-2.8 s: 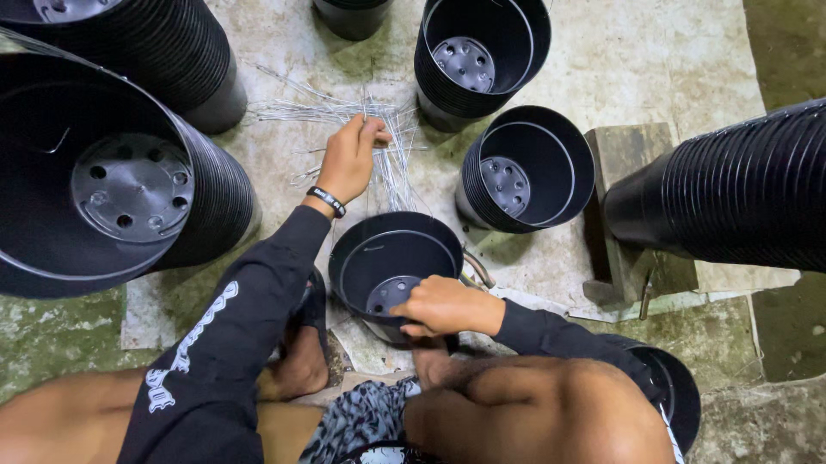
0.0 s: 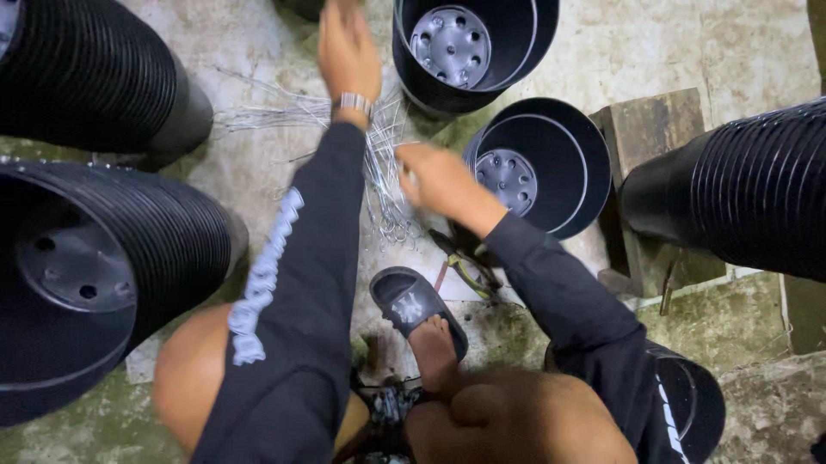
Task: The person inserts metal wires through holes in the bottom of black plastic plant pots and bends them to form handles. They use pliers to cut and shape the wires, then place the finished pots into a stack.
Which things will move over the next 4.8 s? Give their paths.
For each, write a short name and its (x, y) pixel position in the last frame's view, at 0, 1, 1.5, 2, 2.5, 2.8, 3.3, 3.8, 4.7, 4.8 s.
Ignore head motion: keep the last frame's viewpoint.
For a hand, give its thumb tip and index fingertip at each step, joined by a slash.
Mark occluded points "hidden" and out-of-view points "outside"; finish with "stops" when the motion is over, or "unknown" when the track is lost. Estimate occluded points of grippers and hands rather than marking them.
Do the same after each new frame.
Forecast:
pliers with yellow-green handles: (465, 262) (460, 250) (453, 254) (449, 267) (444, 286) stops
small bunch of metal wires: hidden (418, 212) (446, 193) (439, 215) (413, 210) (410, 216) (406, 212) (402, 216) (441, 216) (441, 218)
left hand: (360, 42)/(333, 21) (410, 194)/(409, 197) (431, 194)/(440, 196) (442, 183)/(440, 191) (389, 152)/(389, 158) (370, 152)/(370, 158) (363, 145)/(361, 151) (369, 136)/(364, 139) (445, 218)/(441, 212) (444, 220)/(440, 215)
right hand: (405, 177)/(405, 159) (462, 262)/(462, 260) (473, 237)/(468, 238) (439, 234)/(438, 218) (454, 260)/(457, 252) (468, 283)/(471, 280) (473, 295)/(475, 291) (448, 314)/(440, 287) (446, 212)/(450, 217) (445, 216)/(449, 221)

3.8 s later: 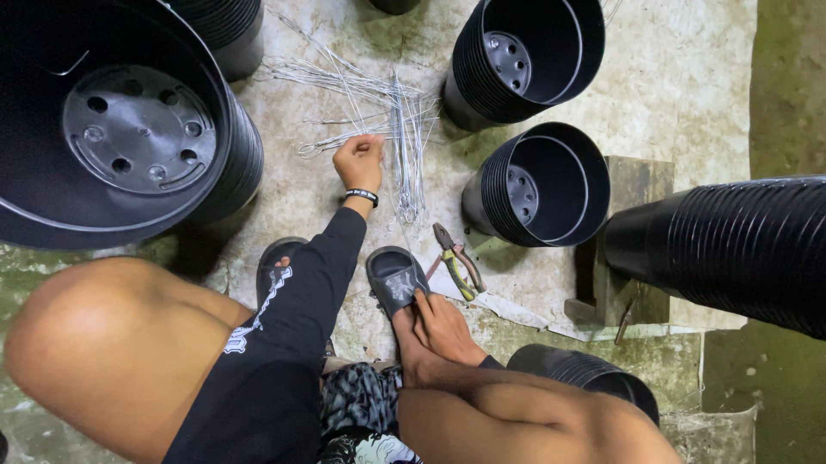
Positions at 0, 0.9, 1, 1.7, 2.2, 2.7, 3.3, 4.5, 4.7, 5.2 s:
small bunch of metal wires: (394, 213) (431, 222) (430, 223) (417, 228) (334, 257) (330, 258) (329, 265) stops
left hand: (384, 130)/(378, 131) (434, 225)/(431, 219) (432, 227)/(429, 221) (428, 235)/(427, 234) (412, 235)/(414, 238) (408, 231)/(411, 237) (410, 238)/(411, 238) stops
right hand: (414, 316)/(413, 288) (438, 218)/(439, 225) (435, 222)/(437, 228) (431, 229)/(433, 236) (430, 266)/(457, 242) (438, 262)/(453, 251) (421, 269)/(409, 252) stops

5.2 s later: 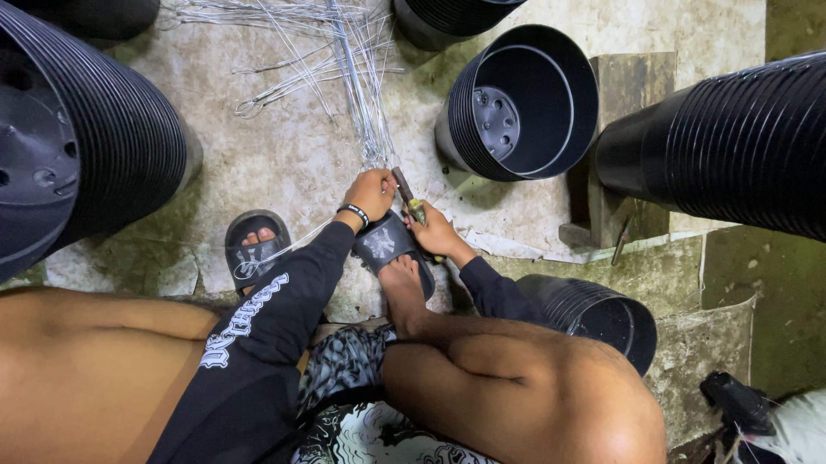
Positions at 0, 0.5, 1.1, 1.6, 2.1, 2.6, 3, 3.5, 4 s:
right hand: (404, 215)/(397, 201) (406, 211)/(406, 197) (401, 209)/(407, 204) (397, 200)/(405, 200) (402, 193)/(410, 189) (402, 194)/(411, 186) (393, 202)/(399, 198) (404, 196)/(412, 185) (408, 198)/(421, 180)

